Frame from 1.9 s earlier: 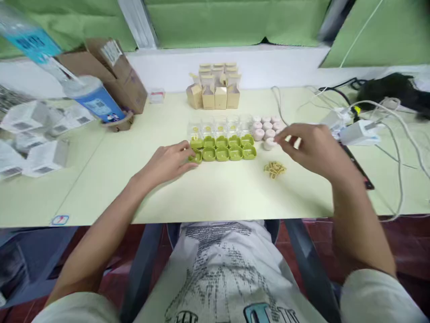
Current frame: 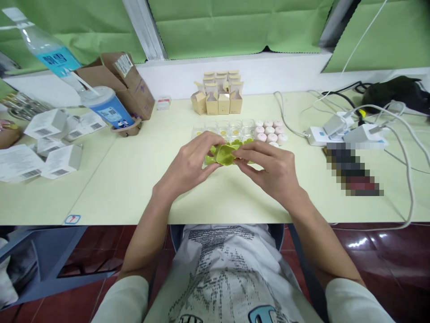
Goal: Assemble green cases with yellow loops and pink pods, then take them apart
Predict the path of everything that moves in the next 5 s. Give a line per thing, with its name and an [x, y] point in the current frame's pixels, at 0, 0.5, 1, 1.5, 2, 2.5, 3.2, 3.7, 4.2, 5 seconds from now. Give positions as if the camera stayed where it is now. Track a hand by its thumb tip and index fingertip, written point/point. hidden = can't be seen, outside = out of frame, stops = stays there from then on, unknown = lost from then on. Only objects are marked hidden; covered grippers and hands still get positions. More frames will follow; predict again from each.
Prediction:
green plastic case: [224, 155] [226, 158] [225, 160] [226, 157] [233, 160] [234, 157] [230, 161] [227, 155] [196, 163] [199, 157]
yellow loop: [235, 155] [232, 156] hidden hidden hidden [222, 154] [220, 154] [219, 149] [207, 150] [198, 150]
left hand: [226, 163]/[230, 147] [228, 164]/[232, 150] [232, 167]/[231, 155] [232, 164]/[225, 150] [234, 164]/[230, 157] [226, 144]/[220, 157] [224, 147]/[218, 155] [224, 142]/[215, 151] [192, 156]/[191, 158] [197, 160]/[193, 152]
right hand: [240, 157]/[231, 160] [236, 157]/[229, 157] [234, 157]/[225, 158] [234, 159]/[231, 151] [228, 165]/[230, 154] [229, 162]/[231, 149] [226, 169]/[232, 155] [227, 163]/[229, 144] [243, 149]/[246, 132] [242, 151]/[244, 136]

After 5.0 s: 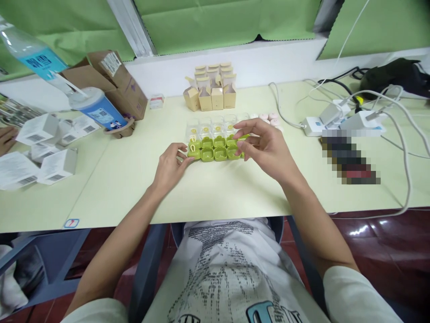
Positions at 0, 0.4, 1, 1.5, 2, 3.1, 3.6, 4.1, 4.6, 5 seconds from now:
green plastic case: [207, 144] [207, 144] [203, 143] [198, 161] [193, 177] [219, 152] [218, 152] [215, 156] [218, 152] [226, 151]
green plastic case: [207, 155] [207, 155] [205, 160] [202, 184] [193, 172] stops
left hand: [192, 157]/[187, 150] [196, 151]/[191, 147] [204, 150]/[206, 141] [193, 173]/[194, 179] [193, 181]/[201, 179] [218, 162]/[226, 140] [218, 162]/[225, 140] [227, 166]/[223, 143] [231, 161]/[221, 140] [231, 163]/[221, 139]
right hand: [235, 146]/[236, 130] [234, 144]/[235, 133] [245, 137]/[245, 130] [275, 167]/[268, 163] [276, 168]/[271, 165] [231, 151]/[226, 155] [232, 153]/[225, 163] [227, 161]/[216, 168] [232, 157]/[221, 163] [226, 159]/[230, 143]

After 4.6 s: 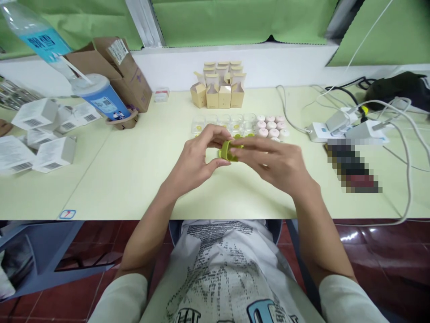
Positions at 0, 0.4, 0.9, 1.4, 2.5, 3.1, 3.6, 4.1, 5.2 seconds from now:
green plastic case: [228, 151] [239, 151] [238, 150] [240, 150] [234, 153] [220, 124] [215, 140] [207, 142] [209, 142]
yellow loop: [237, 151] [238, 152] [238, 150] hidden [223, 148] hidden hidden hidden hidden
left hand: [241, 161]/[231, 139] [242, 163]/[233, 137] [242, 162]/[234, 135] [238, 142]/[229, 153] [235, 139]/[222, 150] [195, 130]/[192, 130] [197, 157]/[194, 137] [196, 157]/[191, 141] [196, 155]/[194, 139]
right hand: [242, 157]/[230, 162] [238, 158]/[239, 143] [236, 150]/[241, 141] [232, 149]/[237, 139] [234, 155]/[235, 142] [222, 124]/[215, 115] [217, 140]/[212, 142] [211, 143]/[204, 142] [215, 144]/[212, 149]

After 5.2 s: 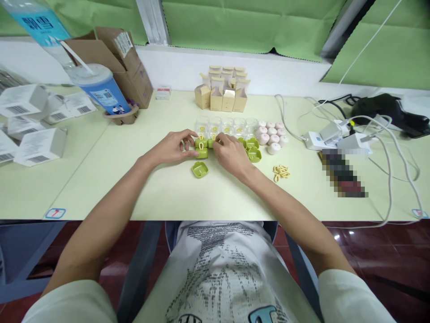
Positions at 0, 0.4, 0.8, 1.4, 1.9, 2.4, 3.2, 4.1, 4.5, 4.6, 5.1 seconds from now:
green plastic case: [200, 170] [200, 170] [200, 170] [200, 170] [200, 170] [221, 184] [233, 191] [236, 158] [237, 160] [238, 161] [243, 154]
yellow loop: hidden hidden hidden hidden hidden hidden [243, 183] hidden hidden hidden [244, 154]
left hand: [201, 155]/[198, 140] [202, 151]/[196, 135] [199, 148]/[196, 137] [200, 148]/[198, 138] [197, 167]/[192, 162] [224, 192]/[223, 186] [233, 200]/[233, 180] [238, 166]/[250, 138] [237, 168]/[254, 140] [238, 170]/[254, 140] [249, 165]/[244, 134]
right hand: [219, 145]/[214, 150] [208, 154]/[207, 157] [202, 159]/[206, 161] [210, 153]/[213, 155] [256, 163]/[250, 168] [284, 177]/[273, 181] [249, 188]/[241, 194] [243, 163]/[235, 169] [246, 166]/[237, 170] [247, 165]/[237, 171] [250, 153]/[252, 140]

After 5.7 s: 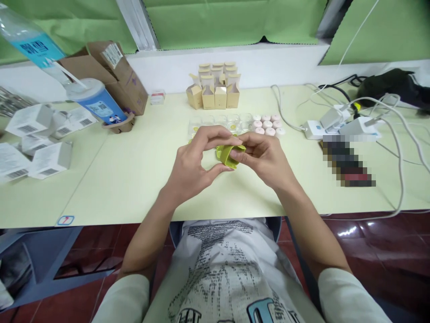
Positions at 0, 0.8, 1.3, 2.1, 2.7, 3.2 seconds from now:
green plastic case: [229, 156] [234, 156] [221, 144] [207, 154] stops
yellow loop: [226, 151] [223, 150] [214, 147] [207, 146] stops
left hand: [241, 167]/[232, 137] [234, 141]/[218, 153] [199, 139]/[193, 143] [195, 159]/[189, 151] [195, 159]/[189, 149] [195, 157]/[188, 147]
right hand: [225, 159]/[229, 148] [229, 157]/[233, 148] [225, 150]/[222, 134] [212, 153]/[207, 154] [220, 143]/[214, 147] [209, 155]/[211, 144]

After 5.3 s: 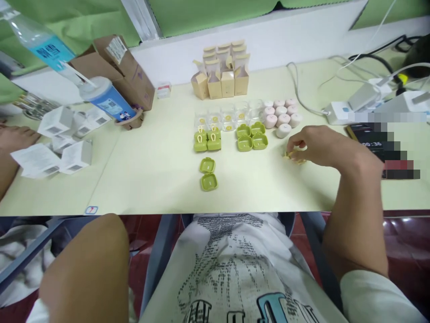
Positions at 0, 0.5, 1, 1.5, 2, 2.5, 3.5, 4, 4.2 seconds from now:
green plastic case: [208, 166] [208, 166] [208, 166] [207, 165] [222, 151] [225, 152] [235, 147] [240, 149] [241, 151]
yellow loop: [288, 154] [288, 127] [290, 121] [263, 141] [232, 148] hidden hidden [229, 138] [231, 134]
right hand: [292, 156]/[287, 155] [295, 130]/[297, 132] [281, 127]/[284, 121] [254, 144]/[258, 142] [237, 153]/[232, 159] [233, 154]/[226, 164] [232, 151]/[233, 138] [228, 149]/[239, 138] [226, 154]/[238, 140]

